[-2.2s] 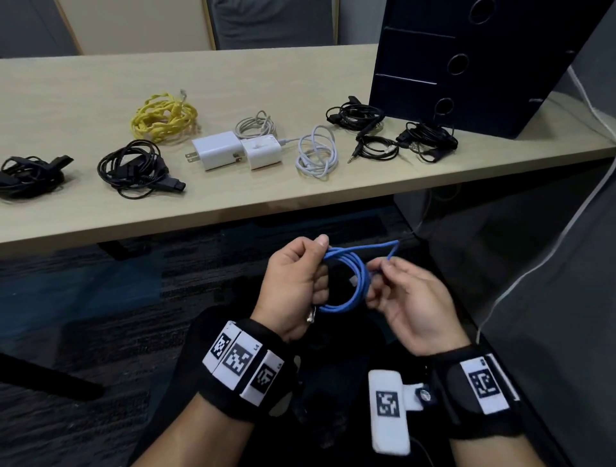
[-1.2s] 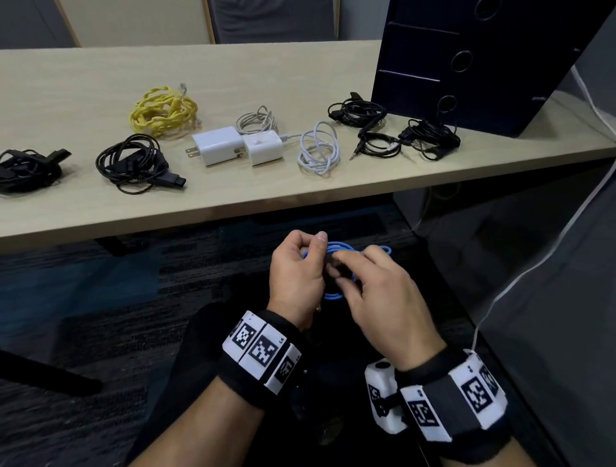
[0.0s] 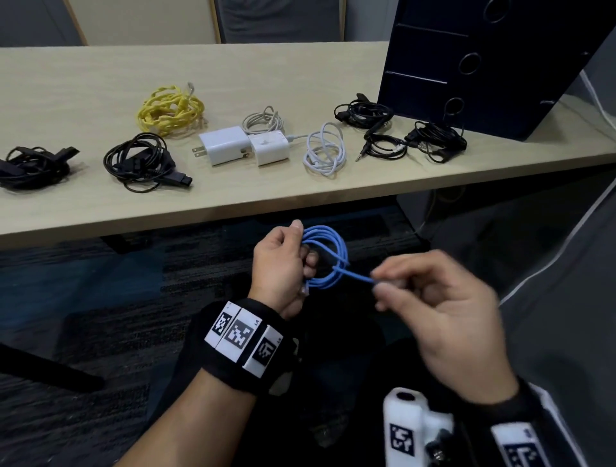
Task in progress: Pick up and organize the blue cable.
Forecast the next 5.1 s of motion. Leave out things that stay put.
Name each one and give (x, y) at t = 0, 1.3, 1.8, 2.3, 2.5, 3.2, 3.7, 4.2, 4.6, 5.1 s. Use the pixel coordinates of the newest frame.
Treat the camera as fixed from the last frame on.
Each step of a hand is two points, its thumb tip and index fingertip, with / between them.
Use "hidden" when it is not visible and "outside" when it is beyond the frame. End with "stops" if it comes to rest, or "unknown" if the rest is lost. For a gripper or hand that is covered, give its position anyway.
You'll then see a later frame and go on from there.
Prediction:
blue network cable: (325, 257) (359, 272) (371, 267) (369, 263) (372, 260) (373, 252) (369, 257) (367, 264) (354, 298) (358, 309)
left hand: (300, 222)/(298, 242) (338, 236)/(341, 249) (391, 302)/(364, 235) (359, 261)/(361, 231) (363, 262)/(365, 233) (361, 263)/(371, 237) (367, 274)/(376, 245) (366, 251)/(352, 250) (359, 283)/(373, 261) (352, 275)/(360, 269)
right hand: (377, 289)/(390, 282) (356, 291)/(383, 266) (369, 276)/(393, 256) (380, 274)/(403, 257) (374, 269)/(405, 253) (366, 271)/(368, 271) (427, 244)/(397, 244) (412, 244)/(386, 252) (377, 284)/(366, 281) (367, 298)/(352, 295)

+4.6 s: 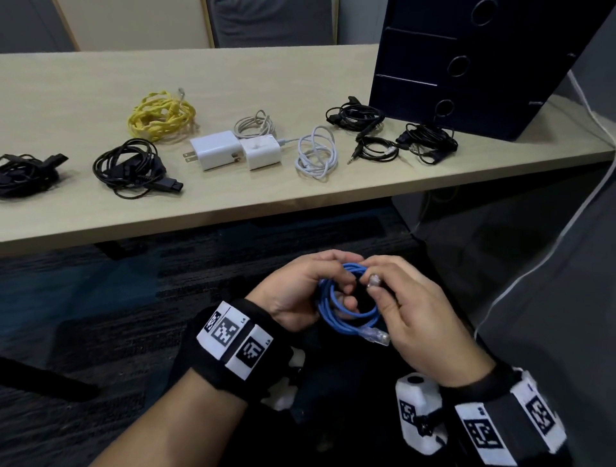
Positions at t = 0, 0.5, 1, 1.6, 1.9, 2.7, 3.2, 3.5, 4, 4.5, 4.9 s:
blue network cable: (347, 301) (351, 312) (353, 299) (359, 271) (362, 276) (370, 289) (375, 290) (381, 289) (361, 267) (348, 256) (345, 250)
left hand: (352, 286)/(366, 263) (346, 278)/(353, 272) (344, 287)/(350, 272) (355, 242)/(356, 239) (352, 246)/(357, 245) (364, 262)/(371, 263) (369, 258)/(372, 257) (371, 254)/(378, 254) (357, 250)/(359, 247) (344, 243)/(350, 241) (332, 239)/(334, 236)
right hand: (369, 287)/(359, 284) (360, 301)/(344, 299) (376, 299)/(359, 303) (384, 285)/(379, 280) (391, 277)/(392, 270) (376, 260)/(392, 212) (407, 247)/(404, 251) (407, 240)/(400, 243) (351, 300)/(355, 277) (345, 278)/(340, 258) (348, 296)/(348, 299)

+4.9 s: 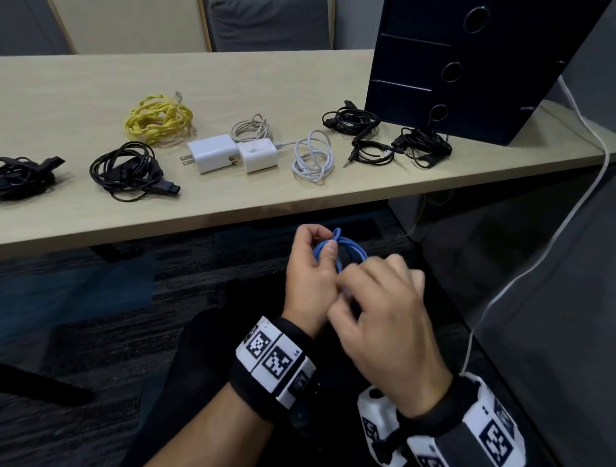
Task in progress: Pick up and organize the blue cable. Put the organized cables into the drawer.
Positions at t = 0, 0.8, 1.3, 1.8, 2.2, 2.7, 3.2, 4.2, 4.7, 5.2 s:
blue network cable: (341, 252) (346, 261) (356, 260) (355, 257) (353, 250) (354, 255) (367, 243) (380, 237) (398, 145) (402, 71)
left hand: (328, 242)/(331, 238) (329, 235)/(324, 234) (332, 242)/(330, 242) (329, 239)/(331, 240) (334, 239)/(332, 237) (338, 247)/(336, 245) (369, 253)/(356, 224) (370, 214)/(372, 233) (380, 137)/(389, 146) (381, 67)/(391, 71)
right hand: (344, 298)/(344, 301) (364, 291)/(380, 283) (372, 260)/(366, 254) (359, 271)/(360, 252) (354, 278)/(361, 243) (346, 287)/(355, 258) (348, 271)/(359, 240) (405, 224)/(394, 216) (444, 120)/(422, 131) (418, 116)/(421, 117)

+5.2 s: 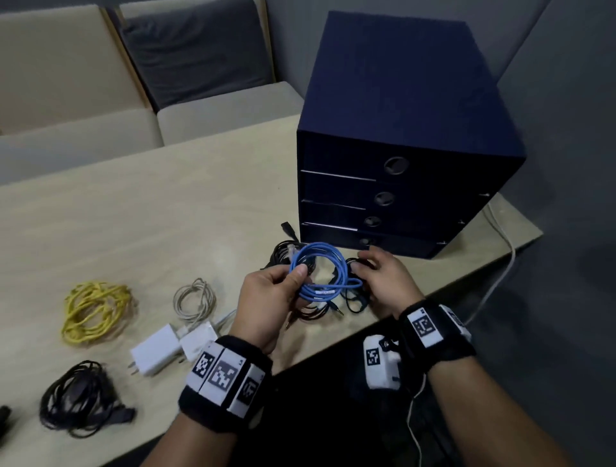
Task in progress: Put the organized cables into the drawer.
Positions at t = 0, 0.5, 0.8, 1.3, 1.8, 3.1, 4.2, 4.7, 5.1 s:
blue network cable: (321, 272) (300, 271) (273, 266) (299, 246) (322, 234) (335, 257) hidden hidden hidden
coiled black USB cable: (283, 252) (283, 252) (283, 252) (283, 252) (283, 252) (283, 252) (283, 252) (283, 252) (255, 246)
bundled black cable: (357, 284) (334, 283) (301, 271) (261, 320) stops
navy drawer with white interior: (366, 242) (366, 242) (366, 242) (370, 242) (368, 249) (378, 271) stops
left hand: (302, 267)/(310, 274) (282, 266)/(290, 275) (254, 260)/(261, 271) (282, 243)/(289, 250) (305, 229)/(312, 239) (329, 249)/(315, 253) (323, 247)/(329, 240) (234, 240)/(237, 233) (232, 242)/(220, 233)
right hand: (347, 262)/(351, 255) (332, 277)/(343, 262) (301, 276)/(307, 258) (341, 257)/(369, 247) (343, 264)/(362, 249) (355, 264)/(355, 263) (354, 246)/(349, 246) (285, 237)/(289, 241) (261, 232)/(274, 231)

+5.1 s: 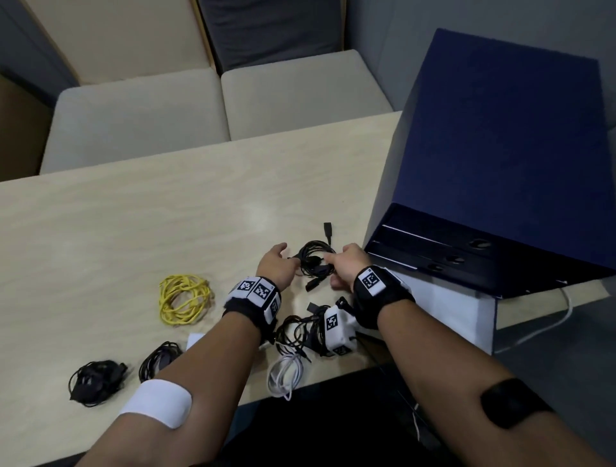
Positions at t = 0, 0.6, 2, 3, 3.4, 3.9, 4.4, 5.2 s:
bundled black cable: (310, 333) (310, 333) (310, 333) (325, 329) (328, 329) (327, 309) (336, 285) (396, 286)
left hand: (298, 258)/(286, 243) (303, 258)/(301, 249) (438, 304)/(442, 291) (329, 316)/(324, 294) (323, 317)/(326, 305) (321, 295)/(324, 292) (329, 272)/(336, 270) (391, 289)/(387, 273)
right hand: (325, 253)/(336, 253) (326, 257)/(325, 249) (448, 287)/(460, 285) (353, 322)/(354, 335) (333, 347)/(337, 357) (321, 327)/(320, 337) (342, 295)/(340, 301) (402, 297)/(398, 300)

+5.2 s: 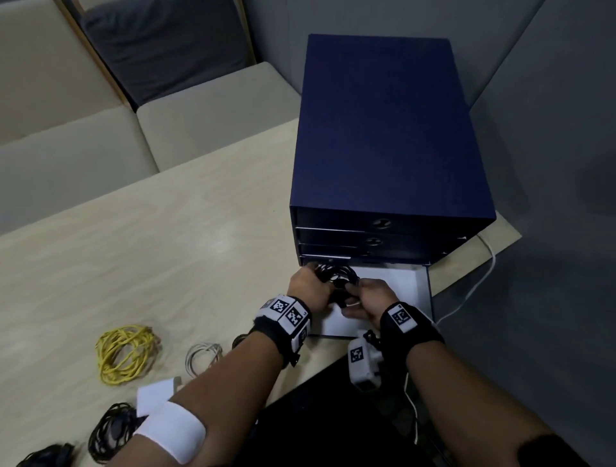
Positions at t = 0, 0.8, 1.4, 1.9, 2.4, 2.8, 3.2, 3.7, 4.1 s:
thin black audio cable: (241, 342) (241, 342) (241, 342) (246, 348) (257, 335) (264, 330) (284, 316) (397, 287) (393, 278)
small white charger with white cable: (235, 403) (235, 403) (235, 403) (249, 398) (252, 396) (242, 395) (244, 369) (366, 299) (361, 299)
left hand: (331, 284)/(326, 269) (325, 284)/(318, 267) (234, 340)/(227, 325) (245, 386)/(231, 357) (243, 375)/(243, 364) (251, 375)/(245, 369) (249, 340)/(240, 358) (358, 284)/(356, 294) (353, 279)/(349, 296)
right hand: (346, 287)/(343, 291) (338, 280)/(350, 292) (253, 332)/(258, 321) (259, 335)/(257, 331) (273, 319)/(267, 318) (277, 320)/(278, 318) (299, 312)/(304, 308) (401, 295)/(406, 288) (399, 281)/(401, 279)

